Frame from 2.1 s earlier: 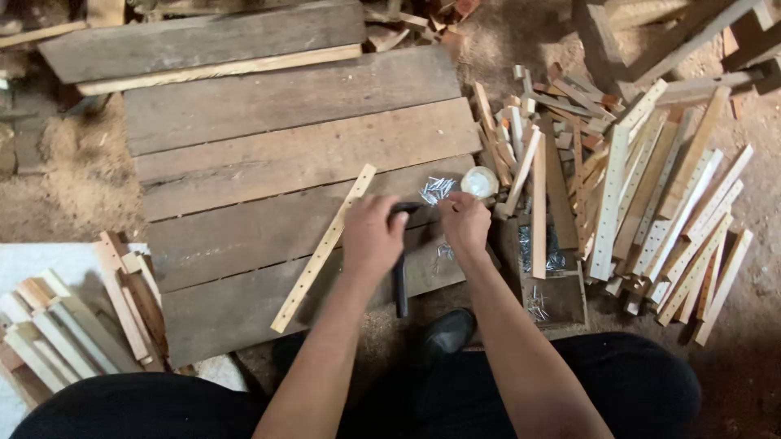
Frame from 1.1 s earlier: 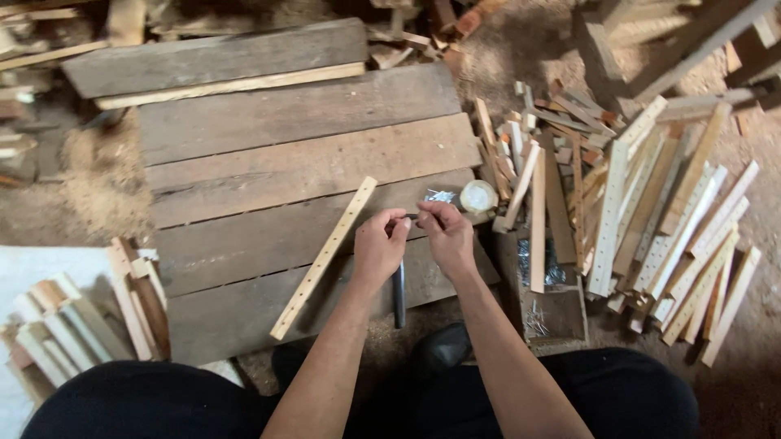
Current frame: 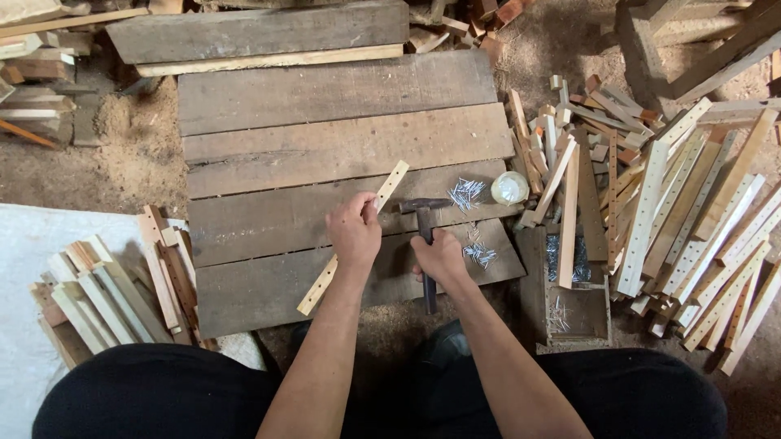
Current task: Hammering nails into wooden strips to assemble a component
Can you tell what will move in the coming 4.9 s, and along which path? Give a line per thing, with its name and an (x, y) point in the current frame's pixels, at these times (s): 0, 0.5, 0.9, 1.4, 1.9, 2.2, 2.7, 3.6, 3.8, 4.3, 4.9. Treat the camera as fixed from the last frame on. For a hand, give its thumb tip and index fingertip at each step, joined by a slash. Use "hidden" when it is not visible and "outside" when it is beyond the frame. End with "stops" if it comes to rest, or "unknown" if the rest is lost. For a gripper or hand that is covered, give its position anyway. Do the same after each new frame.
dark metal hammer: (427, 246) (432, 238) (409, 230) (408, 234) (408, 233) (413, 234) (411, 226) (416, 234) (421, 239) (424, 242) (416, 230)
left hand: (373, 206)/(376, 200) (376, 205)/(379, 200) (378, 203)/(378, 204) (375, 204)/(377, 202) (381, 212)/(381, 207) (381, 212)/(384, 208) (394, 215)/(379, 201) (385, 219)/(380, 208) (387, 219)/(380, 210) (384, 216)/(377, 216) (382, 219)/(377, 218)
right hand: (416, 241)/(417, 250) (417, 236)/(420, 249) (412, 244)/(407, 216) (409, 249)/(406, 218) (410, 245)/(406, 217) (414, 250)/(413, 220) (408, 236)/(407, 206) (410, 246)/(407, 222) (409, 247)/(410, 233) (416, 248)/(419, 249) (406, 240)/(415, 248)

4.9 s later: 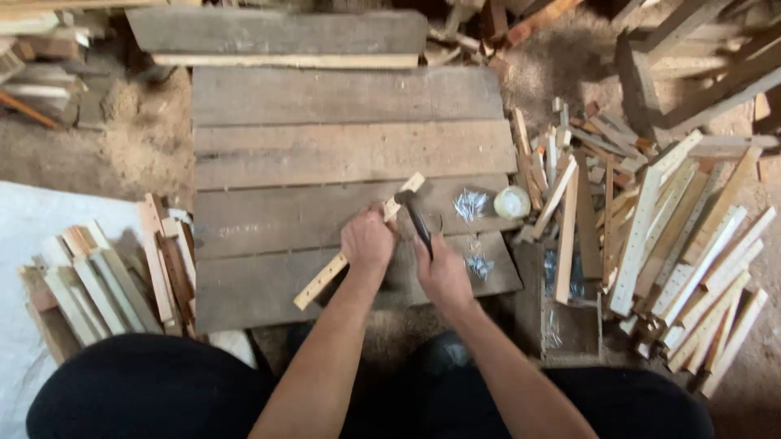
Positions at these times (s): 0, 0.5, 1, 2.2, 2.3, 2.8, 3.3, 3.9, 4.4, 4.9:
dark metal hammer: (422, 235) (418, 240) (439, 248) (434, 254) stops
left hand: (389, 222)/(383, 221) (392, 219)/(387, 214) (385, 229)/(378, 217) (392, 225)/(381, 217) (392, 224)/(379, 217) (399, 226)/(387, 217) (395, 222)/(393, 203) (386, 216)/(376, 205) (385, 221)/(374, 214) (381, 213)/(378, 204)
right hand: (413, 244)/(420, 253) (411, 245)/(419, 258) (431, 251)/(441, 255) (463, 220)/(469, 214) (467, 221)/(473, 217) (476, 219)/(476, 218) (415, 226)/(422, 224) (408, 213)/(404, 202) (416, 234)/(415, 226) (401, 225)/(402, 221)

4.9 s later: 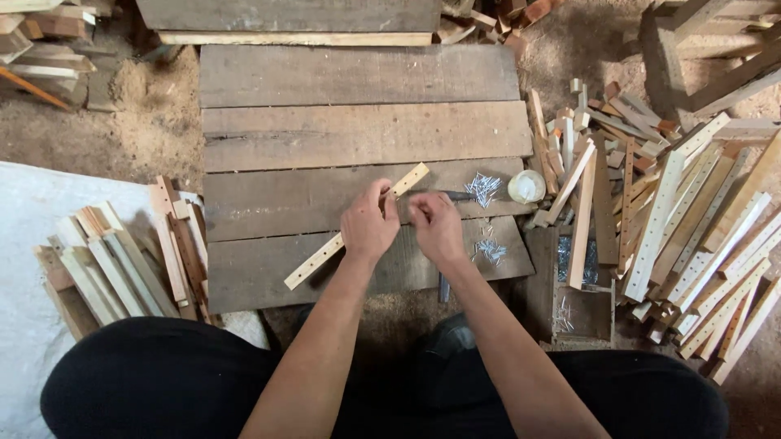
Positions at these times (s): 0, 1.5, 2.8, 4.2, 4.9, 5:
dark metal hammer: (443, 240) (459, 223) (424, 228) (427, 221) (438, 233) (438, 236)
left hand: (392, 198)/(388, 188) (388, 199)/(391, 196) (394, 203)/(394, 201) (397, 213)/(386, 199) stops
right hand: (411, 210)/(413, 206) (452, 226)/(449, 230) (418, 239)/(417, 242) (421, 229)/(423, 229) (438, 249)/(428, 235) (437, 250)/(428, 244)

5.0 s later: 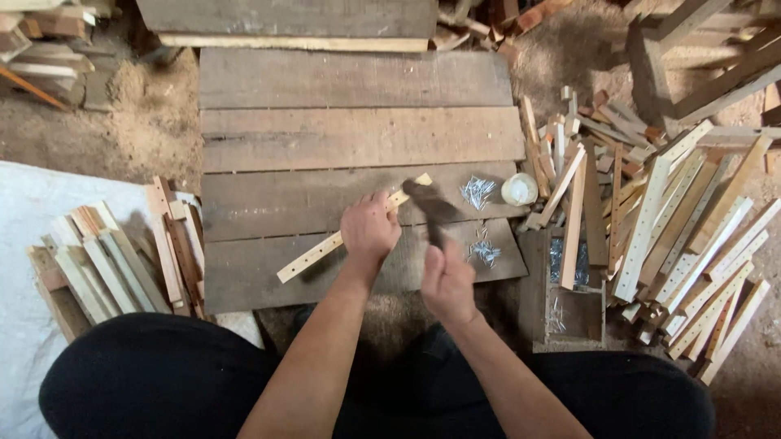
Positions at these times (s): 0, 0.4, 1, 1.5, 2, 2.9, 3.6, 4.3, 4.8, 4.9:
pale wooden strip with holes: (355, 228) (354, 228) (353, 229) (353, 228) (354, 226) (365, 208) (398, 242) (359, 241) (393, 247) (396, 246)
dark metal hammer: (436, 235) (444, 235) (419, 232) (428, 247) (429, 245) (443, 231) (434, 243) stops
left hand: (391, 213)/(385, 204) (393, 214)/(385, 204) (391, 213)/(385, 209) (392, 214)/(386, 201) (391, 213)/(383, 207) (385, 194)/(381, 200) (403, 179)/(437, 195) (399, 213)/(386, 214) (435, 222)/(425, 221) (439, 222)/(428, 208)
right hand: (435, 249)/(425, 244) (442, 245)/(430, 232) (410, 243)/(421, 255) (422, 255)/(424, 257) (423, 248)/(425, 258) (444, 234)/(428, 245) (428, 238)/(425, 259) (447, 244)/(448, 245) (475, 236)/(475, 237) (474, 230)/(476, 233)

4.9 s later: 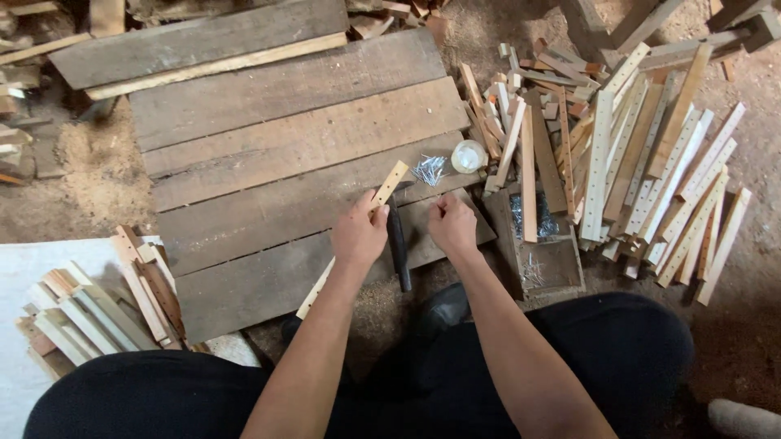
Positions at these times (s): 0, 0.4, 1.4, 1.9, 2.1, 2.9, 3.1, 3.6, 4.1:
pale wooden strip with holes: (353, 240) (309, 234) stops
dark metal hammer: (398, 230) (398, 230) (396, 232) (378, 211) stops
left hand: (387, 208)/(376, 196) (337, 197)/(333, 189) (335, 196)/(338, 194) (341, 196)/(344, 194) (341, 200)/(344, 194) (343, 197)/(344, 193) (347, 197)/(346, 195) (342, 200)/(343, 200) (337, 205)/(338, 200)
right hand: (432, 207)/(436, 209) (372, 205)/(367, 197) (384, 238)/(405, 235) (373, 223)/(373, 192) (375, 224)/(372, 196) (372, 223)/(370, 194) (369, 221)/(365, 194) (373, 224)/(371, 192) (365, 219)/(360, 196)

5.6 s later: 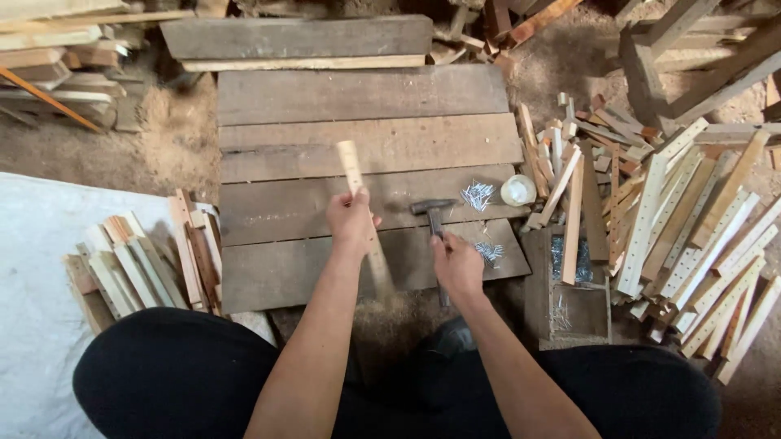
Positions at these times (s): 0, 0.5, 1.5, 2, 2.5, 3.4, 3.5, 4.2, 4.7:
pale wooden strip with holes: (366, 222) (373, 212) (359, 238) (346, 238) stops
dark metal hammer: (438, 244) (436, 245) (436, 245) (436, 245) (436, 246) (417, 225) stops
left hand: (363, 190)/(354, 198) (395, 249)/(413, 234) (392, 212)/(384, 208) (385, 210)/(384, 209) stops
right hand: (434, 240)/(442, 239) (427, 236)/(420, 238) (444, 236)/(444, 234) (394, 210)/(396, 200) (425, 252)/(442, 243) (420, 240)/(421, 211) stops

